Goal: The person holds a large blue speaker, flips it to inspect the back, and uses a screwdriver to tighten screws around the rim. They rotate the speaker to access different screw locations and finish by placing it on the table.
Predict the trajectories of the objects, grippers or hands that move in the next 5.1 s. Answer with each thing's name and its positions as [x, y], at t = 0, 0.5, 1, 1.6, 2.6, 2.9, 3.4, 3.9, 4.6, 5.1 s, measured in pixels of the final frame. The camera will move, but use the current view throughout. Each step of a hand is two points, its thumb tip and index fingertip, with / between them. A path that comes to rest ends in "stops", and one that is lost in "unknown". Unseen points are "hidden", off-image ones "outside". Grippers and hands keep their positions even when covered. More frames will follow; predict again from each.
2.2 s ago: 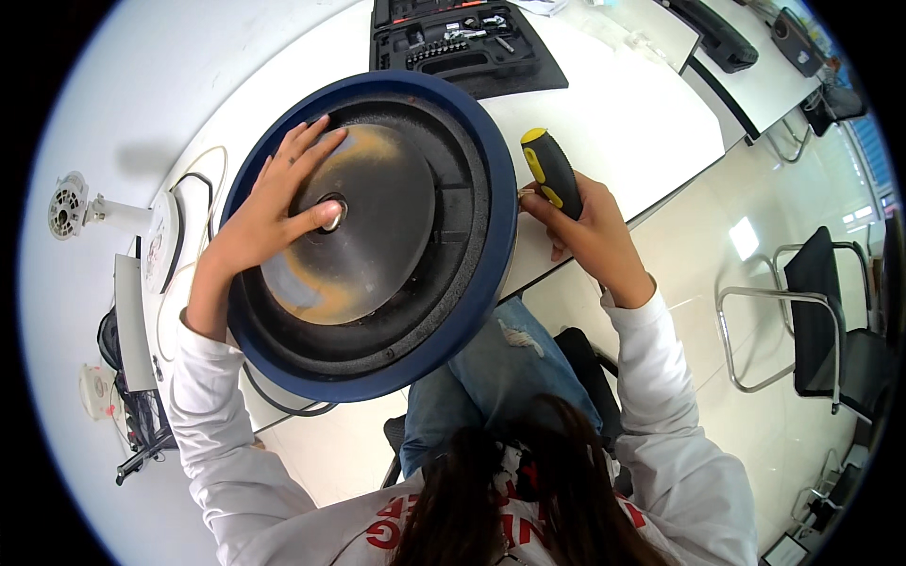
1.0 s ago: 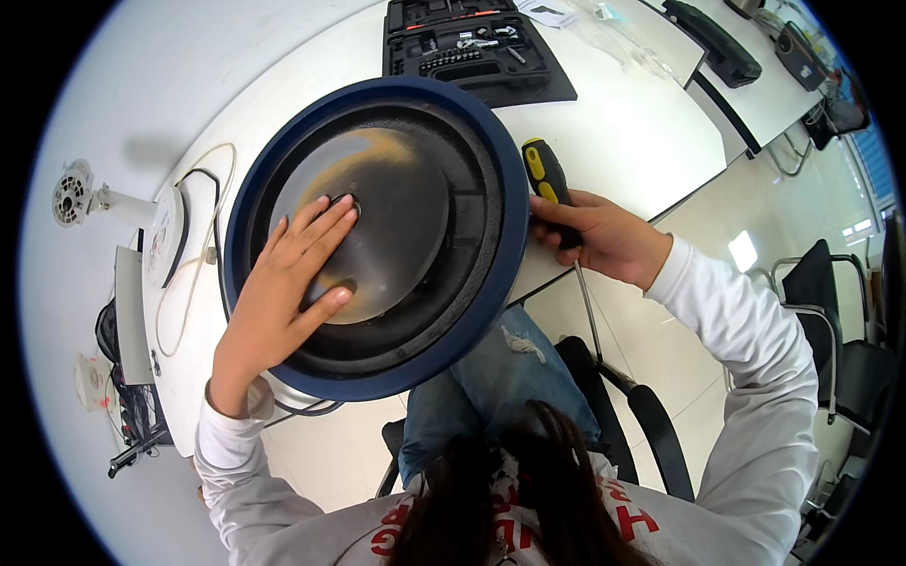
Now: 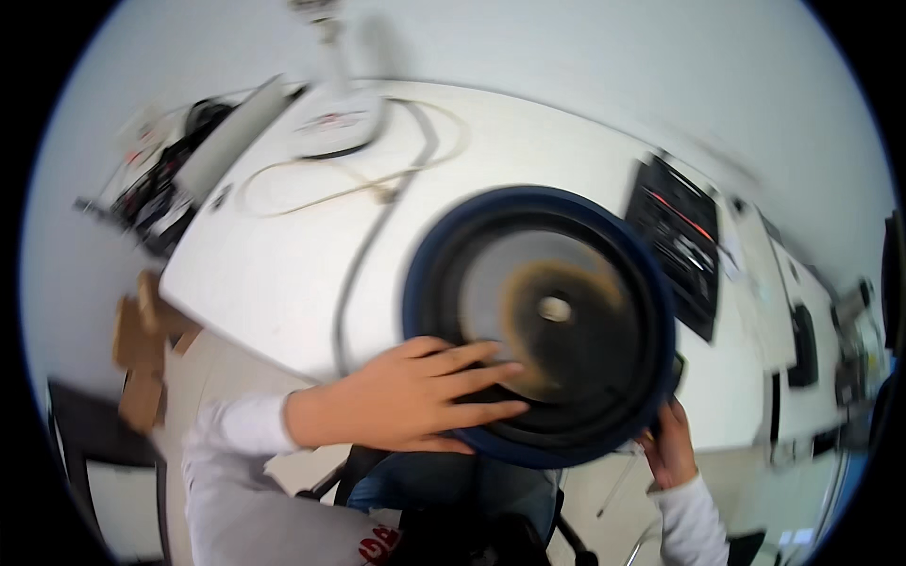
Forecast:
round blue electric cooker base: [541, 324] [469, 289] [469, 209] [487, 129] [481, 119] stops
black and yellow screwdriver: [657, 424] [603, 344] [686, 334] [734, 343] [744, 486] [745, 491] [728, 493] [748, 510] [724, 532] outside
left hand: [462, 453]/[515, 404] [399, 423]/[429, 373] [430, 323]/[450, 263] [474, 178]/[483, 136] [318, 314]/[311, 281] [302, 306]/[299, 275] [311, 308]/[304, 282] [662, 515]/[691, 479] [626, 388]/[631, 351] [606, 307]/[587, 262]
right hand: [658, 391]/[648, 390] [605, 309]/[592, 319] [700, 313]/[689, 302] [758, 329]/[737, 319] [750, 505]/[753, 492] [751, 508]/[753, 496] [737, 502]/[740, 492] [750, 529]/[755, 516] [732, 552]/[738, 544] outside

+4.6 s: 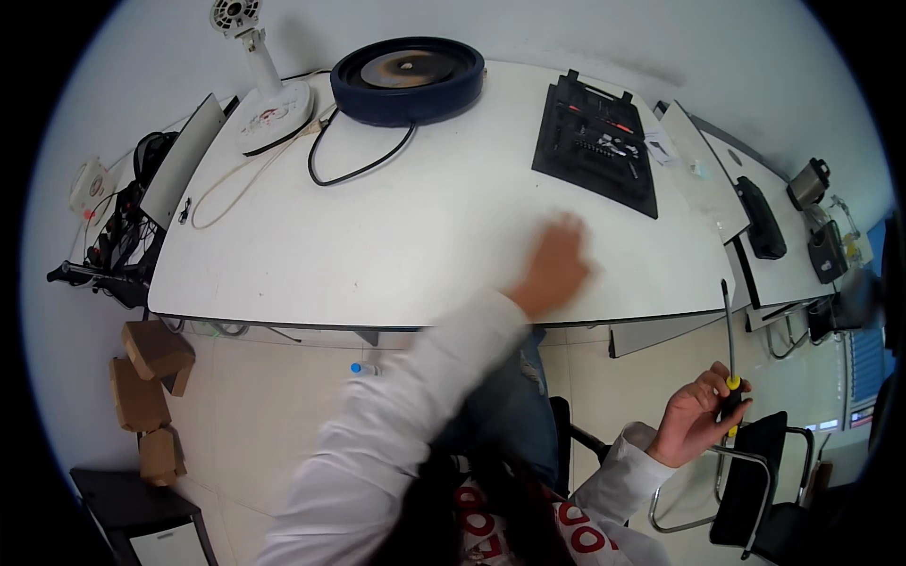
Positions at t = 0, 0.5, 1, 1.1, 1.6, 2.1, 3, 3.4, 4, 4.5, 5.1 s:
black and yellow screwdriver: [733, 386] [748, 446] [751, 470] [746, 461] [716, 445] [727, 472] [723, 452] [657, 366] [737, 341] [646, 294] [609, 277]
left hand: [594, 279]/[589, 246] [555, 212]/[529, 177] [701, 400]/[712, 380] [665, 320]/[678, 285] [475, 172]/[456, 144] [654, 268]/[641, 233] [559, 235]/[637, 232] [591, 232]/[633, 244] [652, 277]/[660, 227] [328, 152]/[343, 146] [302, 94]/[252, 108]
right hand: [750, 406]/[752, 394] [760, 466]/[763, 453] [758, 484]/[760, 472] [755, 473]/[756, 462] [735, 460]/[732, 447] [738, 491]/[741, 478] [734, 479]/[741, 442] [606, 375]/[660, 351] [733, 290]/[711, 227] [637, 284]/[641, 274] [538, 311]/[583, 283]

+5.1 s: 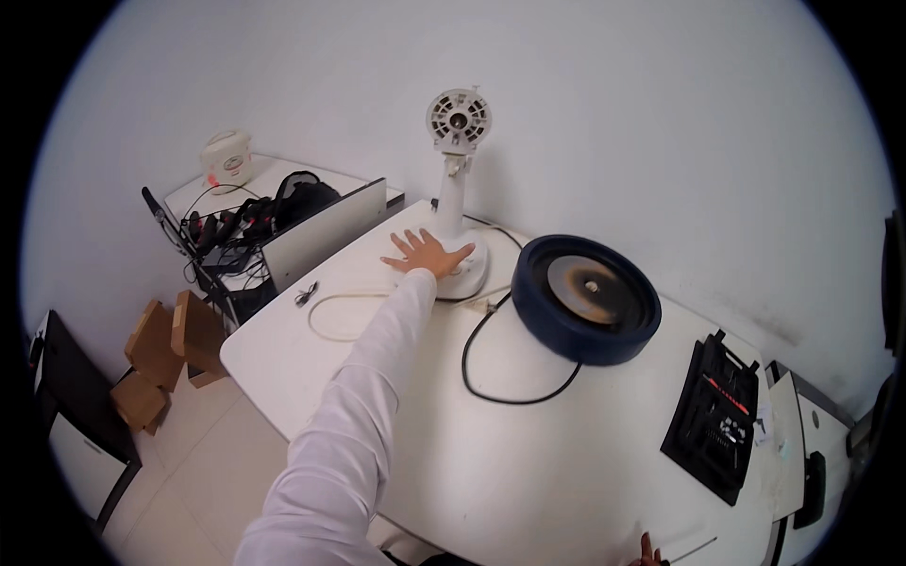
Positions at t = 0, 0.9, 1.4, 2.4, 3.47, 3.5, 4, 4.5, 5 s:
black and yellow screwdriver: [671, 560] outside outside [641, 550] [633, 557] [632, 557] outside outside hidden
white table fan without blades: [452, 202] [446, 194] [409, 207] [438, 379] [652, 375] [651, 374] [659, 399] stops
left hand: [476, 251]/[419, 227] [456, 213]/[434, 204] [420, 227]/[397, 214] [456, 392]/[437, 362] [648, 403]/[620, 361] [644, 407]/[616, 357] outside outside outside/[375, 561]
right hand: outside/[646, 556] outside outside/[633, 561] [610, 555]/[631, 541] [608, 560]/[623, 549] [608, 559]/[622, 548] [592, 564]/outside outside unknown

